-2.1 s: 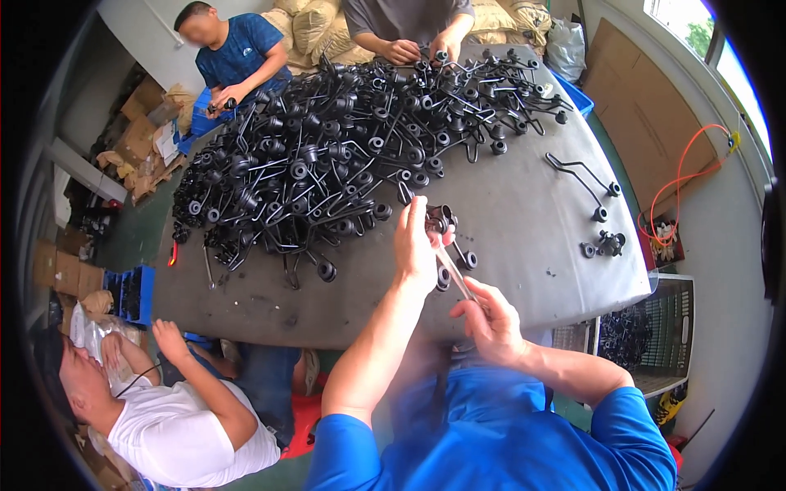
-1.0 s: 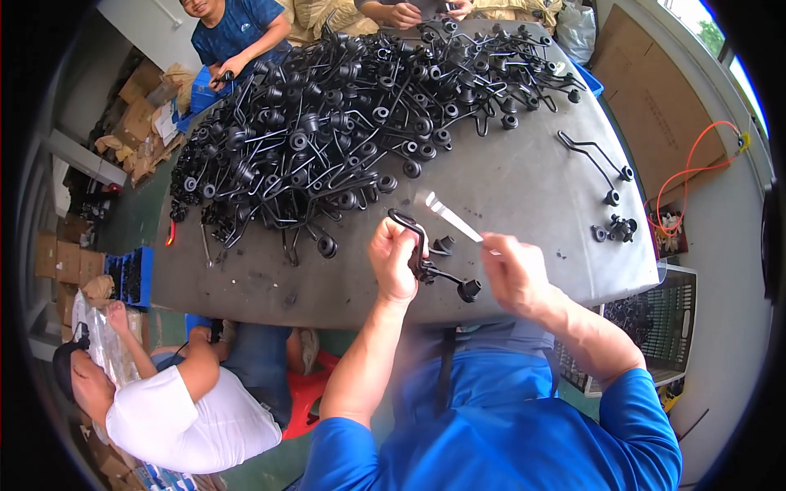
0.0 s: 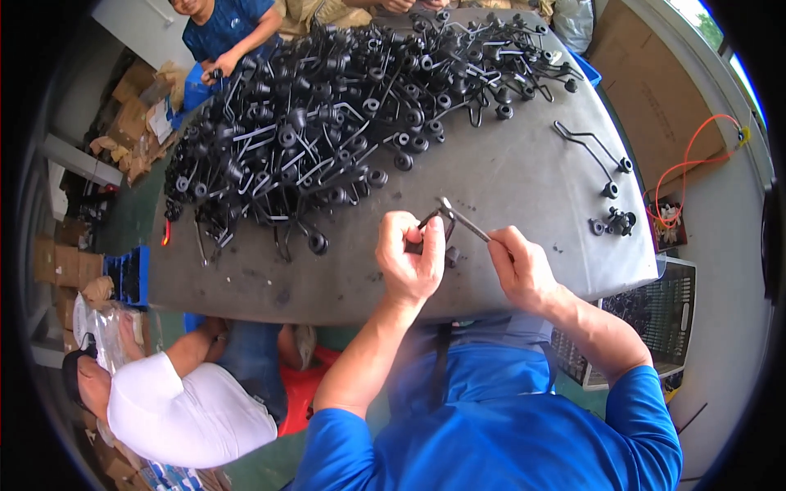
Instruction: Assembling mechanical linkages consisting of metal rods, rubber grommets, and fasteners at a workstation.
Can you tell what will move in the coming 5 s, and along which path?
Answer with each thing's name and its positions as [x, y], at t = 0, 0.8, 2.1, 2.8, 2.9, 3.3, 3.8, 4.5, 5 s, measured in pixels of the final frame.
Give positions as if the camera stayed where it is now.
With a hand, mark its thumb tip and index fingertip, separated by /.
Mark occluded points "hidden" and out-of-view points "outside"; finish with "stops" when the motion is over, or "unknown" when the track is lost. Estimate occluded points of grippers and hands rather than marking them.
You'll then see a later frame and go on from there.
silver open-end wrench: [470, 226] [502, 190] stops
black rod linkage with clamp: [440, 236] [566, 237] hidden hidden hidden hidden hidden hidden hidden
black V-shaped rod with grommets: hidden hidden hidden hidden hidden hidden hidden [443, 286] [466, 248]
left hand: [436, 221]/[416, 239] [569, 224]/[559, 195] [379, 147]/[369, 129] [373, 136]/[367, 111] [360, 127]/[354, 104] [339, 169]/[329, 175] [362, 133]/[350, 149] [463, 216]/[455, 228] [454, 154]/[442, 142]
right hand: [492, 249]/[494, 244] [548, 272]/[557, 262] [680, 275]/[680, 270] [585, 258]/[583, 250] stops

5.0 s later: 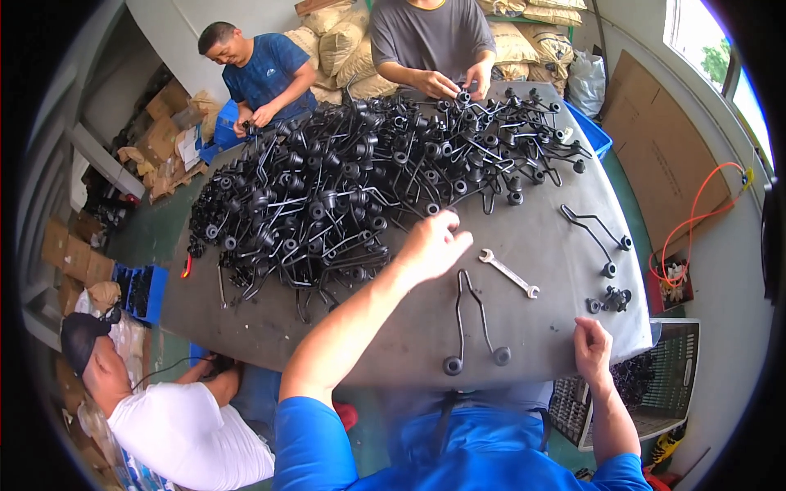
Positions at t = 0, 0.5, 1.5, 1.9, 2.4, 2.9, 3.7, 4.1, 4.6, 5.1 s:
black bolted clamp: hidden hidden hidden hidden [431, 90] [521, 313] [505, 300] [512, 307] [501, 296] [498, 297]
black bolted clamp: hidden hidden hidden hidden hidden hidden [522, 314] [550, 283] stops
left hand: [466, 239]/[456, 226] [410, 115]/[393, 110] [396, 121]/[380, 124] [393, 126]/[388, 128] [426, 88]/[430, 74] [511, 309]/[527, 293] [501, 310]/[510, 282] [511, 317]/[510, 295] [495, 281]/[495, 270] [493, 282]/[493, 269]
right hand: [579, 328]/[577, 323] [577, 338]/[576, 333] [577, 342]/[576, 336] [577, 342]/[577, 333] [577, 338]/[577, 331] [538, 302]/[539, 288] [519, 330]/[524, 295] [525, 307]/[529, 296] [513, 297]/[511, 297] [506, 300]/[503, 303]

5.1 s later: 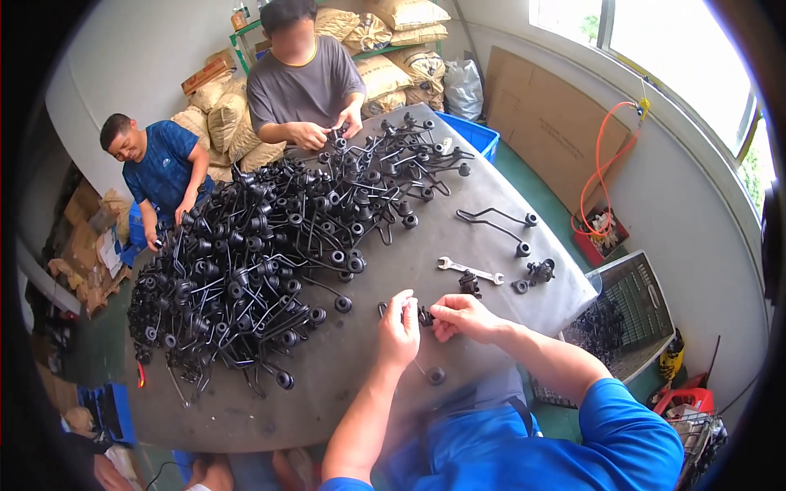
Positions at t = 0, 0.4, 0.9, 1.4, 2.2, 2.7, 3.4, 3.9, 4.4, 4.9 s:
black bolted clamp: [425, 315] [424, 318] [425, 318] [424, 316] [423, 321] [425, 317] [419, 329] [402, 322] [412, 342] [413, 338]
left hand: [414, 304]/[410, 293] [413, 305]/[409, 294] [412, 303]/[407, 292] [413, 303]/[407, 292] [426, 314]/[411, 288] [407, 357]/[391, 339] [399, 339]/[392, 320] [390, 333]/[388, 316] [400, 338]/[397, 324] [408, 336]/[397, 320]
right hand: [434, 316]/[433, 319] [436, 307]/[433, 309] [436, 308]/[434, 305] [438, 308]/[435, 310] [429, 338]/[417, 305] [425, 331]/[420, 310] [425, 345]/[416, 321] [403, 337]/[396, 316] [416, 353]/[400, 328] [439, 315]/[433, 302]

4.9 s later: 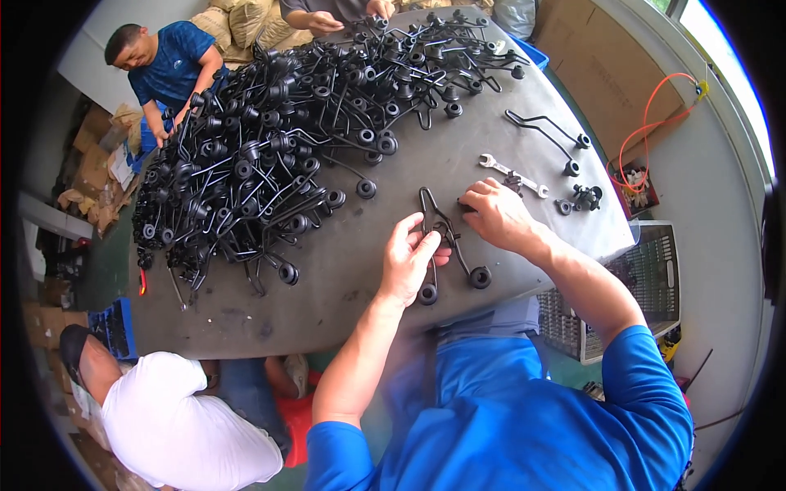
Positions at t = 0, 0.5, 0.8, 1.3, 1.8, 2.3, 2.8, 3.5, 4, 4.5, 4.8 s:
black V-shaped rod with grommets: [443, 245] [448, 243] [444, 241] [446, 238] [452, 238] [444, 247] [431, 252] [427, 251] [424, 260] stops
small black clamp washer: [465, 204] [468, 193] [456, 214] [450, 233] hidden hidden hidden hidden hidden hidden hidden
left hand: [434, 234]/[423, 215] [424, 236]/[422, 215] [422, 233]/[422, 213] [438, 234]/[423, 213] [442, 226]/[431, 215] [411, 204]/[428, 215] [397, 203]/[431, 212] [404, 200]/[434, 212] [418, 202]/[440, 213] stops
right hand: [471, 218]/[466, 202] [473, 190]/[469, 183] [461, 204]/[459, 201] [457, 229]/[460, 224] [486, 203]/[484, 194] [450, 230]/[451, 222] [463, 234]/[458, 215] [463, 234]/[456, 225] [459, 221]/[469, 235] [461, 223]/[470, 235] [457, 217]/[467, 238]

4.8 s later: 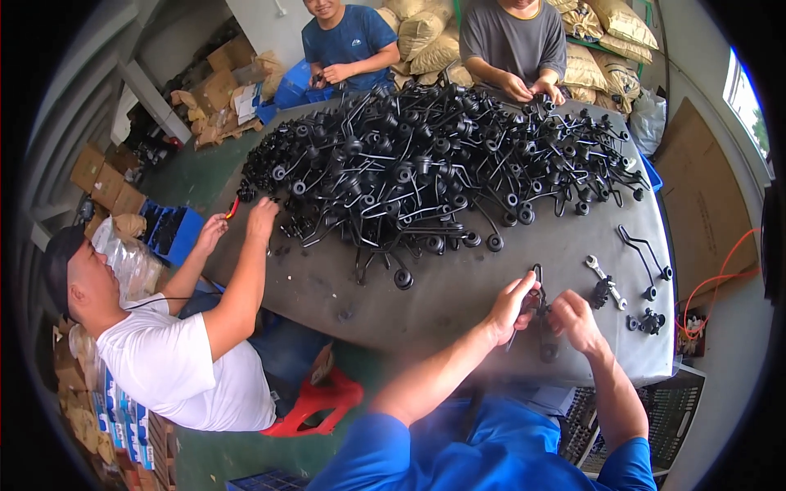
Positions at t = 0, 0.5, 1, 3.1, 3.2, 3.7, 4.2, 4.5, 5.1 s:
silver open-end wrench: [605, 281] [605, 281] [605, 281] [627, 271] [628, 275] [617, 277] stops
black V-shaped rod with grommets: [537, 313] [537, 306] [544, 304] [548, 299] [560, 300] [678, 323] hidden hidden hidden
black bolted clamp: [534, 302] [533, 305] [546, 307] [542, 310] [554, 311] [688, 330] hidden hidden hidden
left hand: [529, 272]/[539, 288] [531, 275]/[537, 284] [545, 288]/[551, 286] [545, 319]/[548, 298] [558, 321]/[562, 297] [619, 340]/[627, 288] [514, 307]/[514, 287] [524, 305]/[528, 288] [495, 324]/[498, 314]
right hand: [555, 296]/[553, 317] [551, 300]/[548, 315] [556, 304]/[554, 321] [633, 272]/[628, 276] [634, 279]/[638, 278] [678, 337]/[676, 339] [634, 421]/[632, 421] [666, 441]/[666, 441] [595, 211]/[600, 191]

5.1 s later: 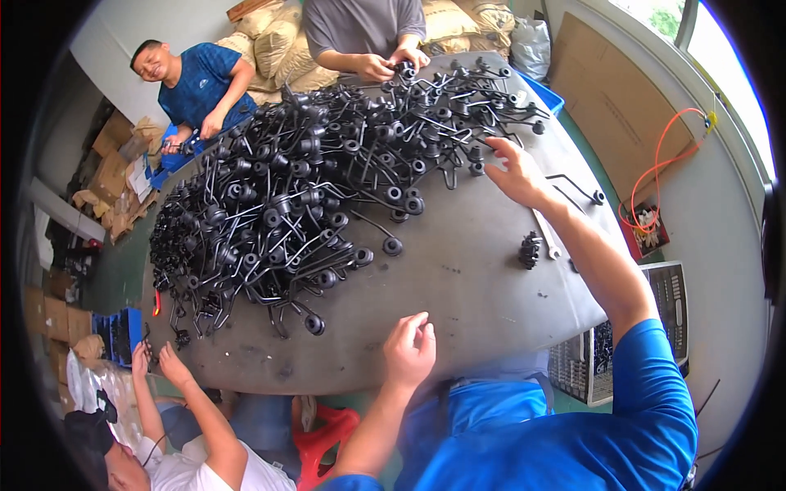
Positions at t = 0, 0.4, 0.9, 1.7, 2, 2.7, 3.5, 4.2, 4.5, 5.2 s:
black V-shaped rod with grommets: [571, 190] [559, 194] [541, 186] [453, 285] stops
black bolted clamp: [529, 250] [529, 250] [529, 250] [516, 248] [491, 265] [492, 268] [492, 267] [490, 263] [481, 262] [471, 281]
left hand: [428, 325]/[425, 315] [424, 324]/[421, 315] [429, 319]/[424, 310] [456, 305]/[437, 278] [487, 255]/[483, 244] [495, 260]/[489, 249] [496, 259]/[489, 249] [494, 259]/[484, 244] [494, 258]/[485, 243] [463, 297]/[454, 252]
right hand: [491, 166]/[490, 142] [534, 178]/[532, 143] [515, 181]/[525, 159] [510, 248]/[514, 235] [505, 271]/[501, 253] [512, 259]/[510, 264] [517, 261]/[515, 258] [510, 255]/[497, 253] [514, 252]/[504, 235] [478, 290]/[472, 266]

